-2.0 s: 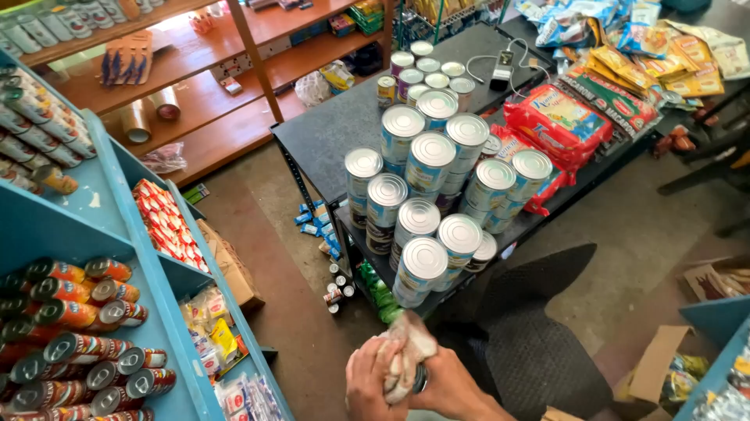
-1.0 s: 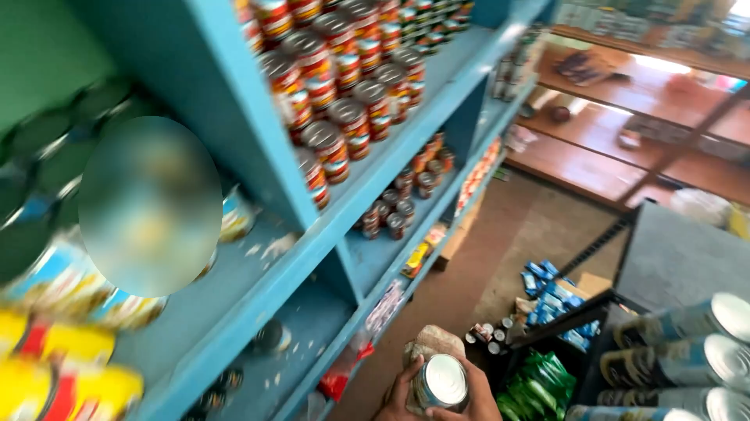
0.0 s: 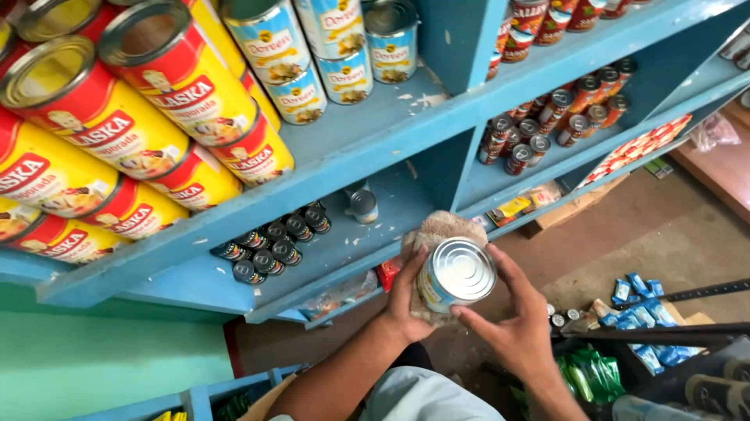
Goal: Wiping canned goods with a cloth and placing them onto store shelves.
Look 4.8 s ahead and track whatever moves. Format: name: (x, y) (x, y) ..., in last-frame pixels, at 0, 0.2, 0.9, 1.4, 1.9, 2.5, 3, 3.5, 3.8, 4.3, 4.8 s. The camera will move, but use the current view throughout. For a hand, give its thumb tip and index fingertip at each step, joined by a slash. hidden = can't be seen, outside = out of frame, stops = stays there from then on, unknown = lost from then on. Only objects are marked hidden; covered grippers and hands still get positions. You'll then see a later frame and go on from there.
beige striped cloth: (436, 237) (411, 218) (432, 217) (441, 147) (471, 185) (446, 119) (440, 111) (442, 197) (464, 262) (497, 317) (512, 388)
light blue Doreen milk can: (455, 276) (448, 245) (466, 133) (402, 5) outside outside outside outside outside hidden hidden
left hand: (422, 252)/(457, 248) (412, 232)/(447, 231) (446, 251)/(446, 196) (452, 176)/(463, 139) (440, 217)/(471, 152) (420, 120)/(417, 84) (415, 111)/(414, 56) (495, 157)/(516, 103) (458, 261)/(466, 248) (502, 315)/(501, 319) (525, 380)/(519, 389)
right hand: (453, 316)/(488, 249) (438, 285)/(468, 212) (460, 177)/(486, 109) (406, 50)/outside (387, 3)/outside (413, 7)/outside (405, 5)/outside (438, 177)/(450, 138) (433, 300)/(441, 275) (502, 383)/(526, 368) outside

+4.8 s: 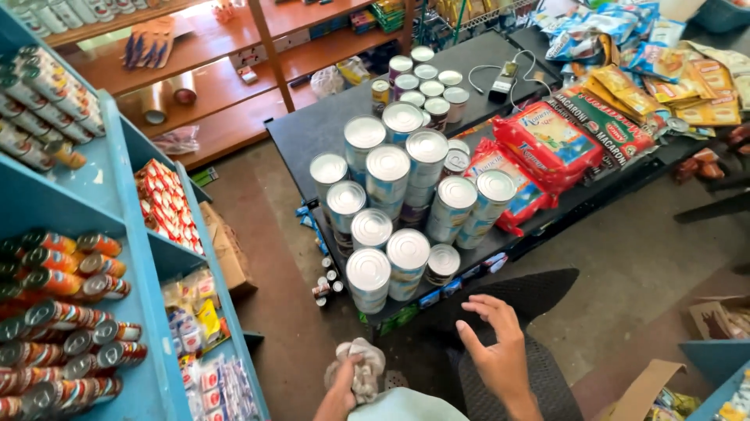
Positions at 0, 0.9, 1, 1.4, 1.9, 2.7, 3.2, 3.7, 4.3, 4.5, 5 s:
beige striped cloth: (363, 366) (297, 172) (297, 170) (295, 200) (390, 336) outside (529, 409) (467, 356) (469, 355) (464, 348) (477, 387)
light blue Doreen milk can: (387, 174) (385, 176) (385, 176) (386, 188) (443, 326) (533, 419) outside outside outside outside outside
left hand: (355, 354)/(364, 358) (314, 191)/(303, 167) (314, 191)/(305, 166) (320, 202)/(319, 186) (399, 401)/(396, 389) outside (516, 420)/(513, 415) (459, 339)/(473, 351) (456, 354)/(454, 336) (447, 340)/(447, 326) (470, 358)/(477, 367)
right hand: (458, 328)/(462, 307) (369, 201)/(397, 150) (370, 202)/(395, 154) (371, 221)/(390, 159) (454, 368)/(504, 301) (496, 418)/(536, 396) (480, 414)/(522, 389) outside/(537, 405) outside/(477, 407) outside/(464, 404) outside/(485, 411)

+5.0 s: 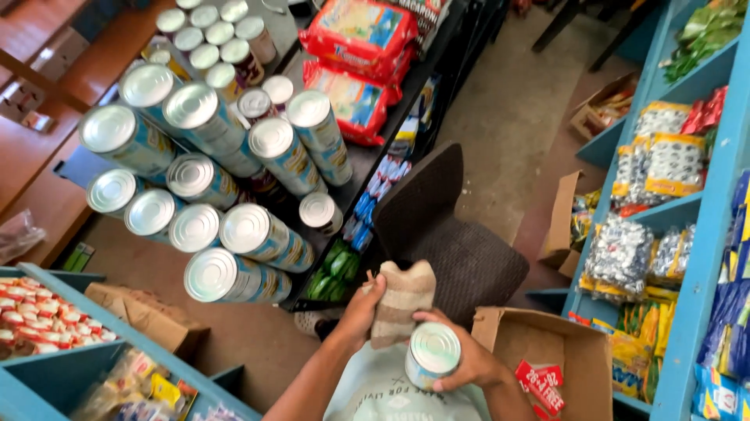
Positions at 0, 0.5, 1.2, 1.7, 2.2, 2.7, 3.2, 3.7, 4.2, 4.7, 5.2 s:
beige striped cloth: (402, 301) (415, 285) (414, 292) (383, 279) (450, 321) (418, 311) (441, 322) (453, 322) (456, 329) (431, 313) (417, 307)
light blue Doreen milk can: (432, 354) (428, 350) (437, 344) (442, 330) (438, 334) (434, 338) (429, 323) (425, 309) (436, 308) (451, 336) (442, 331)
left hand: (381, 280)/(397, 282) (399, 287)/(406, 289) (384, 281)/(407, 285) (383, 287)/(389, 278) (425, 334)/(411, 312) (414, 342)/(401, 309) (420, 354)/(427, 318) (424, 347)/(428, 332) (432, 351)/(436, 336) (434, 359)/(417, 312) (417, 338)/(411, 306)
right hand: (435, 389)/(414, 317) (428, 386)/(412, 311) (437, 373)/(429, 297) (439, 364)/(428, 297) (433, 360)/(431, 296) (414, 366)/(424, 309) (426, 358)/(449, 293) (424, 353)/(435, 298) (442, 340)/(443, 301) (426, 355)/(444, 291) (434, 357)/(447, 293)

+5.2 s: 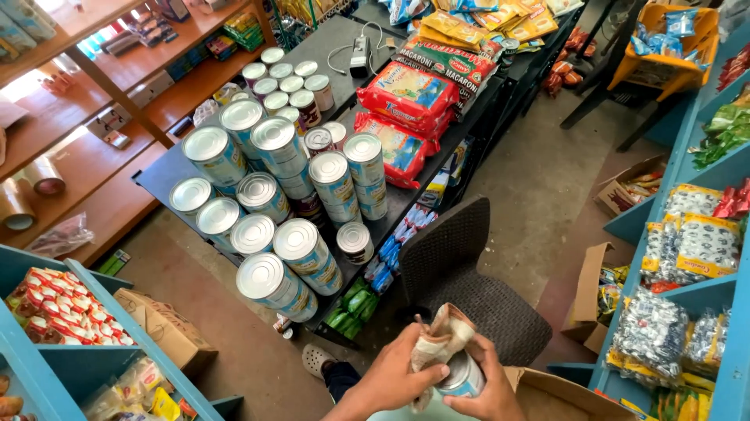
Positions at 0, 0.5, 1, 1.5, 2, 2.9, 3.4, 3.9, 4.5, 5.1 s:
beige striped cloth: (439, 340) (422, 356) (423, 368) (437, 363) (445, 368) (453, 370) (431, 344) (449, 364) (436, 363) (422, 360)
light blue Doreen milk can: (459, 375) (461, 391) (456, 401) (455, 364) (449, 349) (451, 346) (444, 376) (446, 379) (449, 383) (453, 366)
left hand: (436, 372)/(433, 340) (424, 387)/(436, 355) (427, 395)/(436, 338) (427, 377)/(429, 353) (433, 386)/(443, 361) (433, 388)/(455, 366) (422, 358)/(427, 325) (437, 394)/(448, 355) (427, 382)/(434, 352) (410, 378)/(422, 352)
right hand: (449, 401)/(467, 337) (485, 406)/(449, 344) (469, 412)/(447, 365) (445, 391)/(442, 337) (438, 381)/(445, 338) (442, 373)/(450, 331) (428, 397)/(437, 340) (431, 388)/(442, 340) (429, 402)/(433, 349) (430, 392)/(441, 338)

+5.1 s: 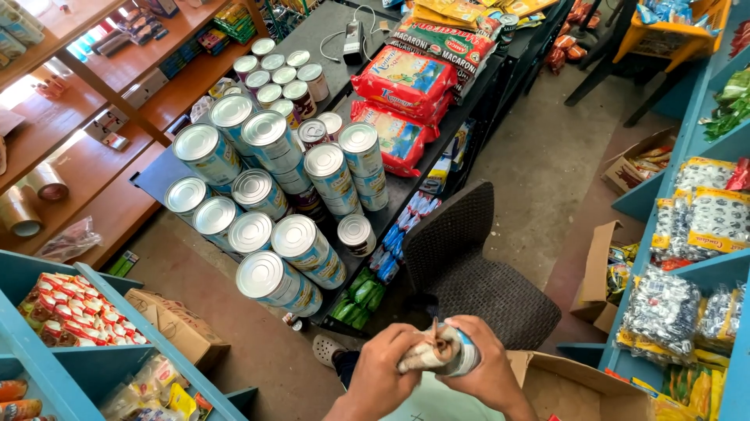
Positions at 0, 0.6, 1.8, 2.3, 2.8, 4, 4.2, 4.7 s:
beige striped cloth: (428, 350) (470, 378) (463, 372) (437, 333) (460, 350) (402, 313) (449, 354) (450, 353)
light blue Doreen milk can: (459, 353) (441, 349) (450, 343) (451, 360) (455, 377) (445, 346) (443, 332) (444, 330)
left hand: (417, 367)/(427, 341) (453, 394)/(468, 368) (449, 388)/(454, 363) (431, 348)/(435, 323) (452, 368)/(455, 337) (405, 332)/(406, 302) (431, 371)/(438, 346) (439, 369)/(444, 342)
right hand: (438, 380)/(446, 326) (453, 375)/(434, 332) (443, 361)/(447, 324) (438, 378)/(445, 324) (442, 384)/(446, 329) (437, 372)/(442, 321) stops

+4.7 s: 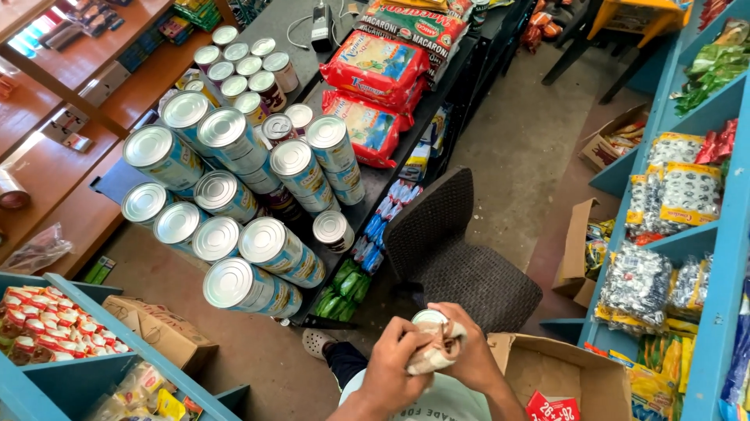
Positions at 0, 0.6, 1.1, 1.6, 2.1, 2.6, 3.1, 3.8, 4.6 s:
beige striped cloth: (436, 347) (426, 315) (426, 315) (427, 304) (417, 295) (403, 292) (432, 292) (414, 289) (418, 284)
light blue Doreen milk can: (430, 323) (460, 310) (459, 295) (462, 300) (456, 321) (444, 305) (461, 318) (440, 325) (442, 322)
left hand: (426, 364)/(430, 338) (434, 329)/(421, 290) (438, 328)/(414, 282) (443, 321)/(416, 280) (414, 294)/(426, 301) (418, 304)/(417, 285) (433, 306)/(428, 272) (413, 306)/(419, 284) (415, 308)/(421, 283)
right hand: (425, 365)/(430, 308) (470, 322)/(456, 280) (471, 294)/(460, 266) (470, 300)/(457, 272) (473, 318)/(454, 283) (474, 312)/(470, 276) (478, 309)/(468, 284) (454, 312)/(442, 290) (454, 312)/(442, 290)

